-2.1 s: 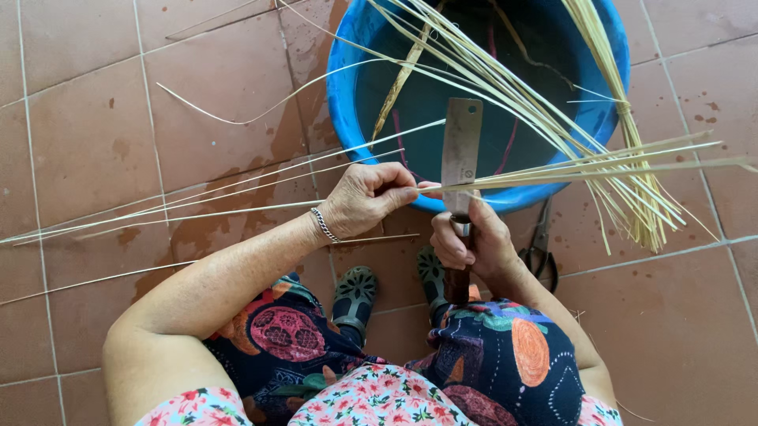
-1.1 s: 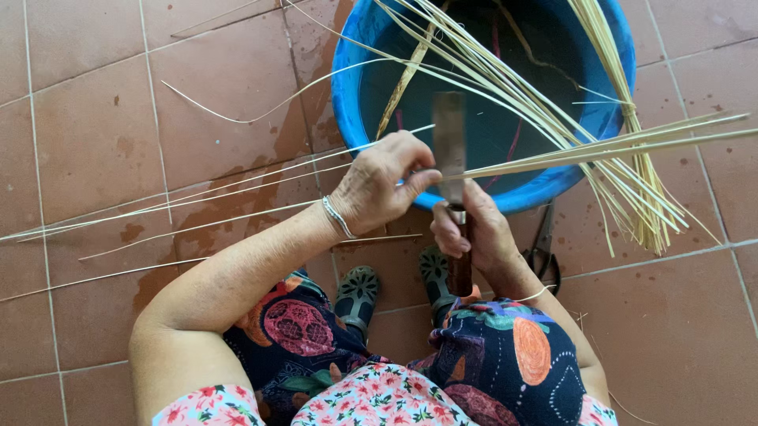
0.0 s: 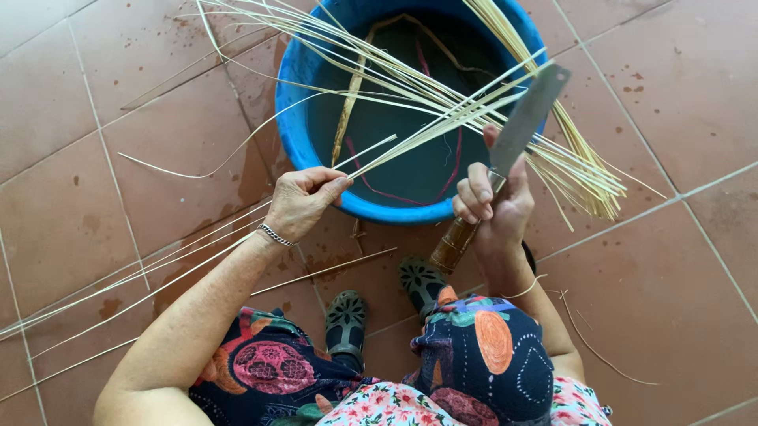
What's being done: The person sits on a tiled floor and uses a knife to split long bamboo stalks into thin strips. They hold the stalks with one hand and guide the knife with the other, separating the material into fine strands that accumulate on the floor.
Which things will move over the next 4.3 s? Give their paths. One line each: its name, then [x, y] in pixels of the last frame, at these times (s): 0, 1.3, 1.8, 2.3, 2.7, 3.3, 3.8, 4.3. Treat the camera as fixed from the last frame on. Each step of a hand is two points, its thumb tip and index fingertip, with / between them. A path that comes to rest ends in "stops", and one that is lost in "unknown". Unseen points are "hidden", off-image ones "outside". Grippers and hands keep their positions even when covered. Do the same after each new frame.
knife with wooden handle: [499, 169] [422, 204] [402, 217] [437, 195] [401, 214] [403, 211] [396, 208] [402, 202]
long pale bamboo stalk: [352, 178] [382, 192] [398, 194] [357, 191] [386, 194] [399, 180] [385, 173] [254, 179]
left hand: [346, 183]/[350, 180] [377, 195]/[364, 213] [391, 196]/[374, 216] [352, 195]/[341, 209] [383, 195]/[369, 213] [386, 188]/[374, 159] [379, 159]/[371, 165] [283, 176]/[298, 181]
right hand: [528, 153]/[487, 130] [436, 179]/[401, 179] [408, 193]/[396, 233] [453, 168]/[412, 162] [410, 194]/[384, 203] [407, 190]/[394, 203] [398, 183]/[387, 197] [401, 181]/[378, 183]

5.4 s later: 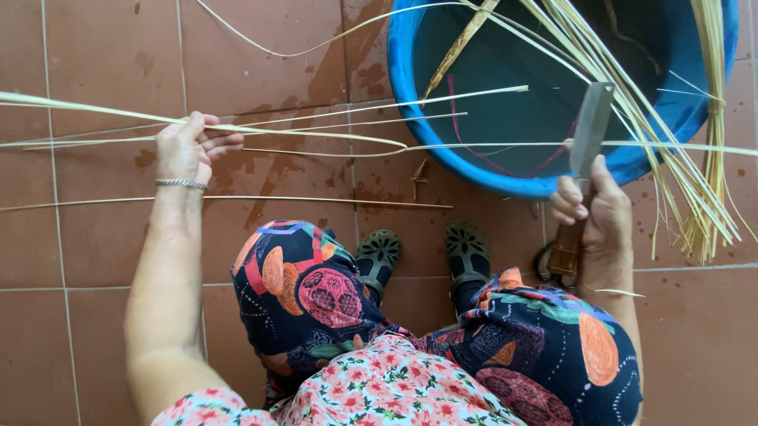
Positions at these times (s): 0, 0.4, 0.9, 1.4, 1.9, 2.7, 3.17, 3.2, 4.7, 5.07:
knife with wooden handle: [582, 183] [564, 170] [493, 183] [471, 195] [493, 167] [485, 164] [465, 172] [464, 167] [440, 171] [452, 164]
long pale bamboo stalk: [207, 125] [314, 76] [408, 13] [507, 127] [387, 54] [361, 35] [456, 22] [470, 25] [371, 37] [199, 13]
thin bamboo strip: [533, 144] [551, 155] [588, 143] [582, 120] [541, 126] [534, 124] [550, 122] [552, 119] [579, 95] [606, 98]
left hand: [194, 111]/[213, 118] [288, 51]/[315, 68] outside [507, 136]/[493, 134] [413, 77]/[420, 98] [389, 42]/[407, 62] [471, 67]/[466, 68] [479, 74]/[471, 74] [391, 44]/[397, 51] [207, 3]/outside
right hand: [604, 154]/[567, 145] [597, 155]/[549, 138] [500, 163]/[487, 173] [465, 154]/[454, 172] [503, 138]/[476, 138] [496, 132]/[466, 145] [465, 135]/[441, 145] [465, 135]/[443, 146] [445, 149]/[426, 145] [451, 144]/[433, 136]

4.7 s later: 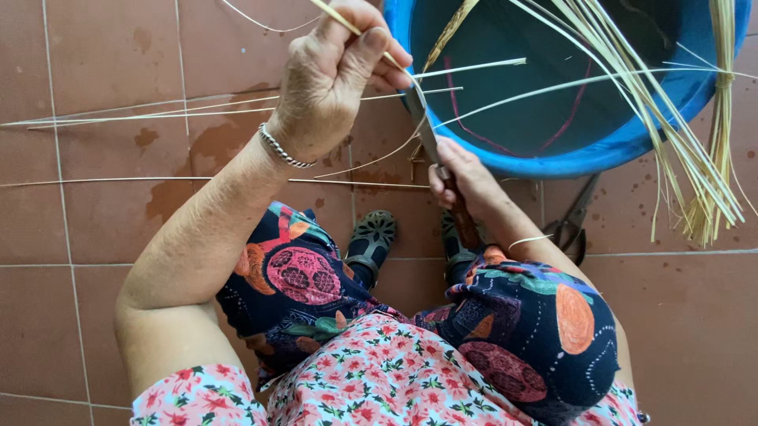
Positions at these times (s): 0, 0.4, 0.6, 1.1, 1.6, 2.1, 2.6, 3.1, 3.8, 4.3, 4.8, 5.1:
knife with wooden handle: [438, 166] [450, 158] [411, 155] [540, 88] [580, 83] [511, 109] [591, 102] [569, 106] [580, 111] [583, 109] [570, 109] [603, 134]
long pale bamboo stalk: [355, 30] [182, 10] outside [339, 62] [377, 111] [447, 134] [428, 130] [469, 131] [469, 129] [466, 123] [458, 127] [424, 113]
thin bamboo strip: [574, 83] [603, 85] [597, 74] [547, 72] stops
left hand: [375, 35]/[383, 43] outside outside [336, 63]/[330, 71] [364, 114]/[369, 106] [438, 136]/[442, 133] [416, 127]/[417, 129] [462, 136]/[460, 136] [463, 138]/[462, 136] [460, 127]/[459, 124] [447, 134]/[449, 133] [414, 116]/[418, 119]
right hand: [443, 144]/[424, 140] [449, 138]/[431, 131] [400, 138]/[385, 136] [554, 62]/[515, 49] [597, 71]/[563, 44] [488, 120]/[493, 71] [553, 112]/[580, 54] [530, 119]/[561, 64] [536, 120]/[572, 69] [544, 114]/[575, 67] [530, 118]/[559, 72] [653, 129]/[614, 86]

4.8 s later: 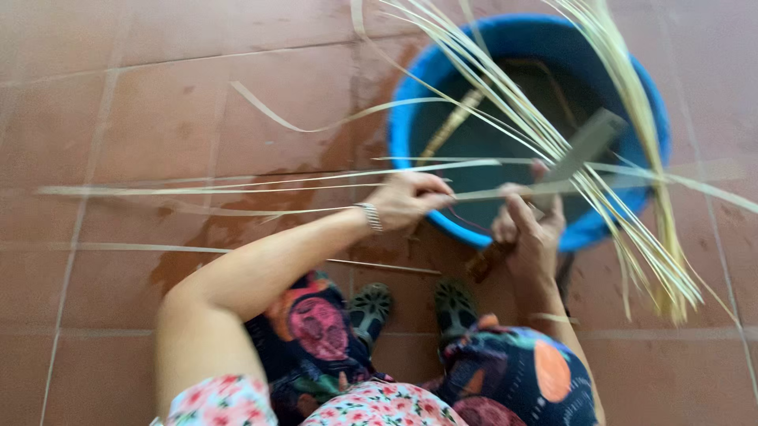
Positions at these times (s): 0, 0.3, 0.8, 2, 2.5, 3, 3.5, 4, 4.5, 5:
knife with wooden handle: [547, 193] [575, 215] [550, 209] [469, 227] [436, 237] [463, 222] [480, 235] [518, 242] [501, 227] [515, 220]
long pale bamboo stalk: [456, 198] [427, 184] [426, 190] [482, 193] [519, 197] [405, 143] [462, 143] [484, 147] [421, 155] [357, 172]
thin bamboo strip: hidden hidden hidden hidden hidden [538, 172] [484, 188] [513, 201] [524, 193] [530, 197]
left hand: [446, 203]/[447, 202] [419, 186]/[422, 188] [417, 193]/[418, 192] [481, 189]/[482, 169] [515, 214]/[509, 201] [444, 153]/[441, 156] [473, 153]/[473, 153] [500, 158]/[501, 166] [455, 166]/[466, 173] [369, 173]/[389, 176]
right hand: [515, 197]/[538, 163] [614, 214]/[582, 178] [582, 192]/[537, 170] [485, 205]/[465, 216] [438, 218]/[429, 236] [473, 202]/[456, 208] [478, 205]/[471, 220] [515, 213]/[499, 220] [507, 208]/[497, 219] [529, 204]/[504, 205]

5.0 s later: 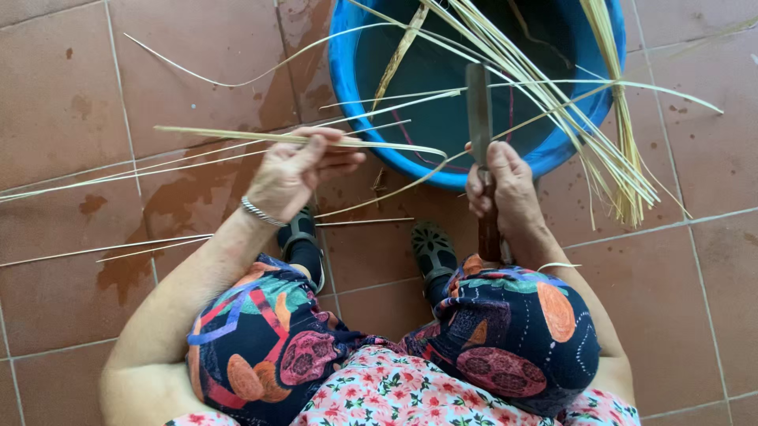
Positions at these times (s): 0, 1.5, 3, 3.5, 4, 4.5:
knife with wooden handle: [484, 164] [554, 155] [425, 209] [403, 199] [385, 176] [387, 164]
long pale bamboo stalk: [302, 140] [202, 164] [183, 178] [129, 156] outside [252, 57]
thin bamboo strip: [497, 137] [478, 153] [472, 155] [448, 150] [416, 85] [413, 60]
left hand: [316, 138]/[340, 138] [130, 165]/[134, 151] [47, 184]/[50, 171] outside/[28, 147] [315, 141]/[295, 81] [341, 95]/[348, 102]
right hand: [497, 145]/[471, 150] [584, 133]/[547, 135] [421, 187]/[426, 228] [395, 175]/[388, 181] [364, 152]/[362, 168] [370, 135]/[361, 145]

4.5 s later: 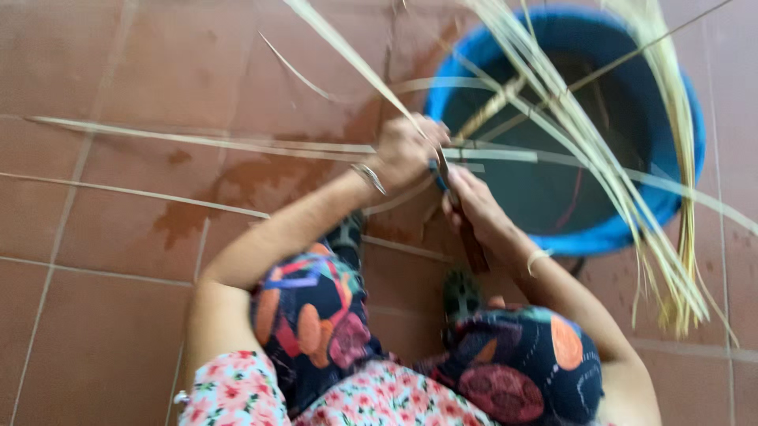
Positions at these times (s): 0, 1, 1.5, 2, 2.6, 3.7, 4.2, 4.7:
knife with wooden handle: [456, 204] [488, 198] [525, 203] [561, 204] [589, 207] [543, 200] [485, 219] [487, 233]
long pale bamboo stalk: [379, 85] [281, 165] [259, 149] [260, 153] [233, 151] [402, 72] hidden hidden
thin bamboo strip: [509, 123] [513, 168] [511, 178] [531, 177] [543, 184] [537, 171] [585, 198] [578, 196]
left hand: [439, 135]/[442, 141] [297, 152]/[318, 164] [269, 136]/[293, 149] [243, 138]/[267, 149] [187, 135]/[211, 144] outside/[240, 10] unknown
right hand: [450, 174]/[437, 180] [496, 180]/[476, 179] [539, 185]/[515, 180] [581, 189]/[556, 180] [613, 195]/[586, 185] [564, 184]/[528, 180] [496, 197]/[477, 221] [495, 209]/[472, 213]

